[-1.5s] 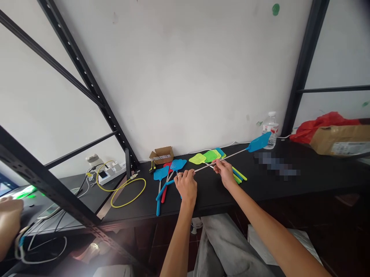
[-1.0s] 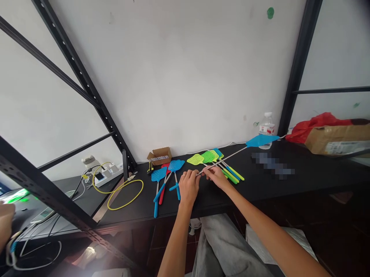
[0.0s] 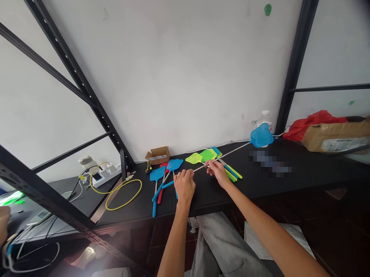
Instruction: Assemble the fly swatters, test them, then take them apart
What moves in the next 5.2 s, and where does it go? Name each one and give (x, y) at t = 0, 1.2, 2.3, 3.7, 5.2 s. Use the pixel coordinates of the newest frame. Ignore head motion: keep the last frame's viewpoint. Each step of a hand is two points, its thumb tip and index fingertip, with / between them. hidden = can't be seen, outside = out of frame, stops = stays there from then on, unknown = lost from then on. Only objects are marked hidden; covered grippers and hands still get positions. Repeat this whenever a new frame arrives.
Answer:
blue telescopic fly swatter: (261, 136) (280, 134) (294, 131) (296, 121) (282, 71)
left hand: (192, 173)/(193, 172) (190, 172)/(191, 171) (188, 172)/(191, 170) (196, 175)/(196, 173) (200, 175)/(198, 177)
right hand: (208, 161)/(205, 164) (217, 157)/(211, 163) (209, 161)/(205, 169) (220, 157)/(217, 162) (225, 135)/(220, 140)

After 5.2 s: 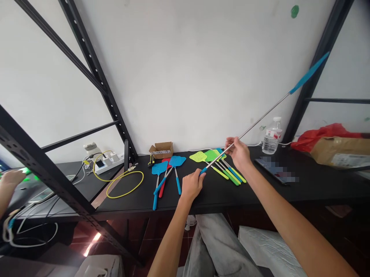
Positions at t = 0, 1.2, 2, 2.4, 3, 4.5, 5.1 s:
blue telescopic fly swatter: (308, 75) (248, 76) (243, 95) (237, 104) (215, 131) (212, 138) (212, 138)
left hand: (204, 174)/(201, 175) (202, 173)/(194, 182) stops
right hand: (235, 136)/(229, 140) (218, 134)/(214, 149) (222, 128)/(217, 129) (220, 129)/(217, 135) (205, 151)/(201, 157) (211, 146)/(212, 151) (207, 152)/(206, 154)

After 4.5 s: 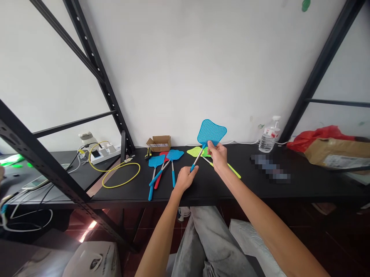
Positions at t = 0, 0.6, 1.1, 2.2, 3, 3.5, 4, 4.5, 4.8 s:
blue telescopic fly swatter: (210, 133) (210, 134) (216, 129) (206, 149) stops
blue telescopic fly swatter: (172, 157) (172, 157) (172, 157) (180, 157) (219, 160) (220, 157) (223, 153) (232, 155) (230, 155)
left hand: (198, 167)/(189, 176) (197, 166)/(191, 176) (198, 168)/(195, 174) (184, 169)/(184, 168) (201, 170)/(200, 166) (202, 169)/(202, 167) (202, 169)/(201, 166) (201, 169)/(201, 166) (199, 167)/(199, 169)
right hand: (208, 141)/(209, 146) (204, 146)/(203, 148) (201, 156)/(199, 156) (208, 167)/(204, 168) (206, 167)/(202, 165) (210, 165)/(204, 163) (214, 160)/(209, 160) (217, 159)/(213, 161) (216, 160)/(212, 161)

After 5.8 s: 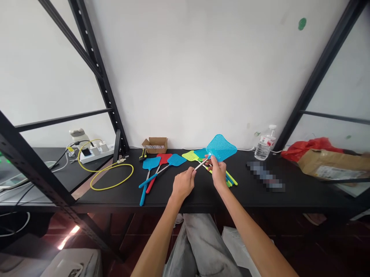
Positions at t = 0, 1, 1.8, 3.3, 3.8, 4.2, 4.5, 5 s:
blue telescopic fly swatter: (220, 148) (223, 153) (253, 148) (268, 150) (275, 151) (289, 149) (294, 151) (311, 154)
right hand: (212, 156)/(205, 159) (215, 157)/(211, 162) (233, 152)/(229, 155) (204, 168)/(200, 170) (211, 165)/(207, 170) (224, 159)/(220, 164) (232, 156)/(227, 161) (247, 156)/(242, 162)

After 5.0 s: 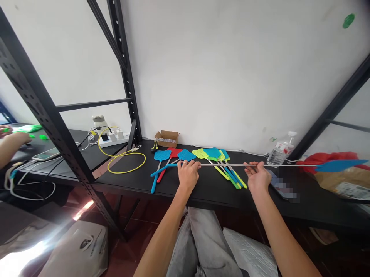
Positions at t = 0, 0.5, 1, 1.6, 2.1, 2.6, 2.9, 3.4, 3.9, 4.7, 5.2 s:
blue telescopic fly swatter: (338, 165) (368, 168) outside outside (360, 139) (330, 149) (313, 142) (316, 140) (284, 150) (255, 150) (249, 144)
left hand: (198, 165)/(200, 165) (204, 168)/(201, 168) (204, 169)/(197, 175) (203, 169)/(196, 175) (203, 168)/(196, 175) (201, 168)/(196, 175) (200, 166)/(195, 174) (200, 165)/(195, 174) (201, 166)/(196, 175) (199, 164)/(196, 173) (199, 163)/(196, 173)
right hand: (262, 159)/(255, 165) (285, 164)/(283, 163) (292, 162)/(285, 173) (273, 154)/(273, 169) (242, 153)/(240, 167) (222, 158)/(216, 172) (219, 157)/(214, 169) (278, 139)/(269, 151) (251, 146)/(243, 163) (226, 149)/(220, 164) (230, 146)/(227, 144)

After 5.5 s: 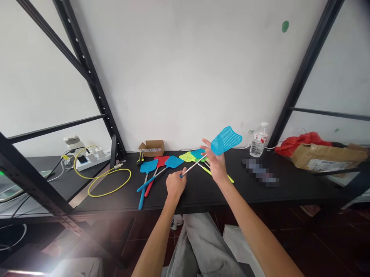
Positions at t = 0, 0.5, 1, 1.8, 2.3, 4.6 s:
blue telescopic fly swatter: (225, 141) (210, 138) (196, 146) (214, 129) (204, 143) (193, 157)
left hand: (185, 169)/(184, 180) (183, 168)/(183, 181) (180, 168)/(182, 180) (192, 175)/(190, 175) (188, 175)/(188, 176) (191, 219)/(194, 220)
right hand: (209, 148)/(211, 142) (211, 145)/(209, 149) (199, 151)/(196, 158) (205, 147)/(205, 149) (206, 156)/(208, 160) (205, 165)/(204, 162)

